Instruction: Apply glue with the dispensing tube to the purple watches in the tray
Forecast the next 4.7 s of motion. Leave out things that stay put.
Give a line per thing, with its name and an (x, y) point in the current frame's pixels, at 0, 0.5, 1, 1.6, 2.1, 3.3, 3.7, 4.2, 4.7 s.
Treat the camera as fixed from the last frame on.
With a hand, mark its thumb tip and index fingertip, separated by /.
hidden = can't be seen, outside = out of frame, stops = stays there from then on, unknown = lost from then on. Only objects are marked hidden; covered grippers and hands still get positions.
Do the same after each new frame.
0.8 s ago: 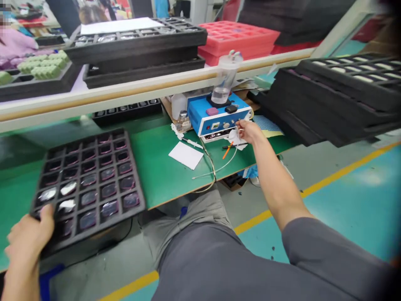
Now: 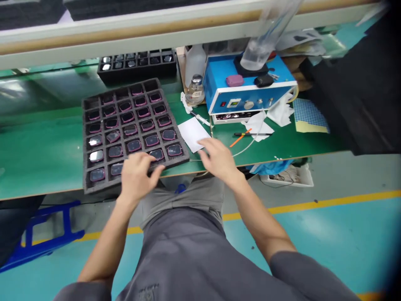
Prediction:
black foam tray of purple watches: (130, 132) (124, 136) (131, 133) (133, 134) (133, 134) (106, 151) (123, 147) (124, 138) (124, 138)
white paper slip: (194, 134) (188, 121) (298, 127) (273, 138) stops
thin dispensing tube: (238, 153) (238, 153) (238, 153) (244, 153) (217, 151) (223, 133) (204, 128) (218, 115) (225, 107)
purple watch: (174, 150) (174, 150) (174, 150) (184, 144) (174, 144) (134, 189) (134, 189) (159, 158) (183, 128)
left hand: (157, 164)/(149, 160) (160, 170)/(157, 164) (173, 165)/(172, 159) (179, 149)/(182, 142) (174, 144)/(176, 137) (104, 173)/(82, 157) (168, 162)/(156, 147) (190, 150)/(184, 146) (183, 125)/(186, 123)
right hand: (204, 152)/(200, 144) (207, 130)/(199, 121) (317, 139)/(321, 133) (244, 149)/(235, 146) (206, 148)/(197, 154) (200, 129)/(198, 129) (199, 119)/(196, 117) (188, 105)/(184, 106) (198, 103)/(191, 104)

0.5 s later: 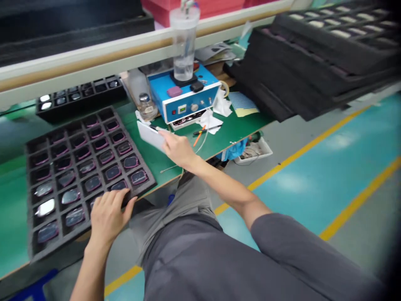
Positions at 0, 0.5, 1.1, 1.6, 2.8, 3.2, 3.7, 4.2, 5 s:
black foam tray of purple watches: (85, 174) (92, 168) (94, 168) (94, 168) (67, 198) (87, 186) (87, 174) stops
white paper slip: (152, 137) (240, 117) (226, 131) stops
thin dispensing tube: (195, 153) (195, 153) (195, 155) (168, 162) (172, 143) (154, 144) (166, 128) (170, 120) (146, 122)
purple watch: (138, 177) (138, 177) (147, 162) (140, 164) (113, 227) (113, 227) (131, 183) (147, 146) (141, 140)
left hand: (135, 195)/(130, 190) (147, 185)/(144, 179) (149, 167)/(150, 159) (142, 164)/(143, 156) (70, 224)/(33, 216) (141, 184)/(125, 173) (160, 164)/(154, 162) (144, 144)/(148, 141) (142, 140)/(139, 136)
right hand: (168, 141)/(159, 136) (253, 123)/(254, 118) (200, 149)/(195, 149) (167, 160)/(163, 167) (157, 143)/(158, 143) (154, 136)/(153, 134) (141, 125)/(139, 126) (150, 121)/(145, 123) (146, 134)/(141, 132)

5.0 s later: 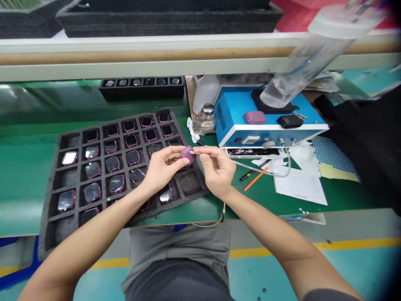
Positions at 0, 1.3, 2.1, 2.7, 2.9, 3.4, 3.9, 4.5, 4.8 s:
thin dispensing tube: (234, 162) (236, 156) (237, 159) (236, 159) (236, 159) (237, 161) (239, 163) (247, 151) (240, 151)
purple watch: (188, 155) (187, 150) (188, 152) (188, 151) (188, 151) (188, 152) (188, 154) (192, 182) (192, 182)
purple watch: hidden hidden hidden hidden hidden hidden hidden (183, 161) (186, 154)
left hand: (193, 161)/(189, 149) (193, 156)/(187, 145) (194, 157)/(188, 145) (194, 158)/(188, 146) (194, 157)/(188, 145) (195, 157)/(188, 145) (192, 160)/(188, 148) (180, 168)/(187, 162) (186, 157)/(188, 153)

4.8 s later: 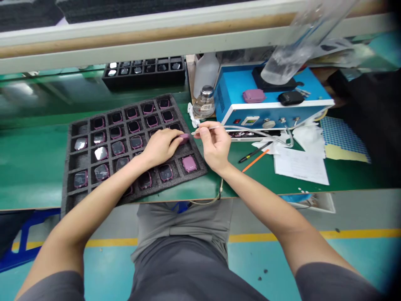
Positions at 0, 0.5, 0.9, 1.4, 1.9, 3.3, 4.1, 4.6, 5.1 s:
thin dispensing tube: (232, 128) (225, 136) (224, 138) (225, 137) (225, 136) (226, 137) (231, 135) (233, 135) (236, 135)
purple watch: (184, 137) (183, 136) (184, 136) (185, 135) (182, 133) (182, 133) (183, 137) (189, 161) (189, 161)
left hand: (183, 139)/(186, 136) (185, 136)/(184, 131) (187, 138)/(186, 130) (187, 138)/(186, 129) (186, 134)/(184, 128) (186, 134)/(183, 127) (183, 137)/(183, 130) (189, 168)/(197, 161) (183, 160)/(191, 154)
right hand: (203, 129)/(199, 129) (194, 133)/(190, 132) (195, 134)/(190, 132) (194, 133)/(190, 133) (192, 129)/(188, 131) (192, 129)/(188, 131) (196, 128)/(192, 130) (203, 125)/(197, 126) (205, 124)/(199, 123)

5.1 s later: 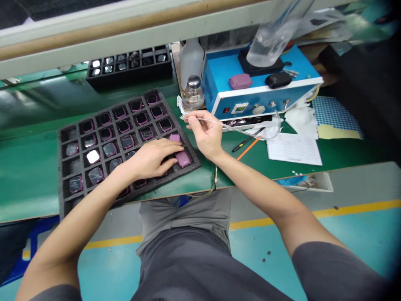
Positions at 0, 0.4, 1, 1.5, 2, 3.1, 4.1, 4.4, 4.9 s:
black foam tray of purple watches: (122, 150) (118, 158) stops
thin dispensing tube: (224, 126) (209, 103) (208, 117) (202, 123) (201, 121) (204, 119) (207, 119) (205, 118) (203, 119)
left hand: (175, 157)/(182, 149) (162, 132)/(168, 123) (161, 123)/(164, 120) (168, 126)/(169, 122) (168, 127)/(169, 122) (167, 124)/(167, 119) (165, 122)/(164, 117) stops
right hand: (191, 118)/(187, 118) (178, 104)/(176, 107) (181, 113)/(177, 116) (174, 120)/(172, 120) (175, 121)/(173, 120) (172, 117)/(169, 119) (170, 115)/(167, 118) (169, 115)/(166, 118) (167, 115)/(163, 118)

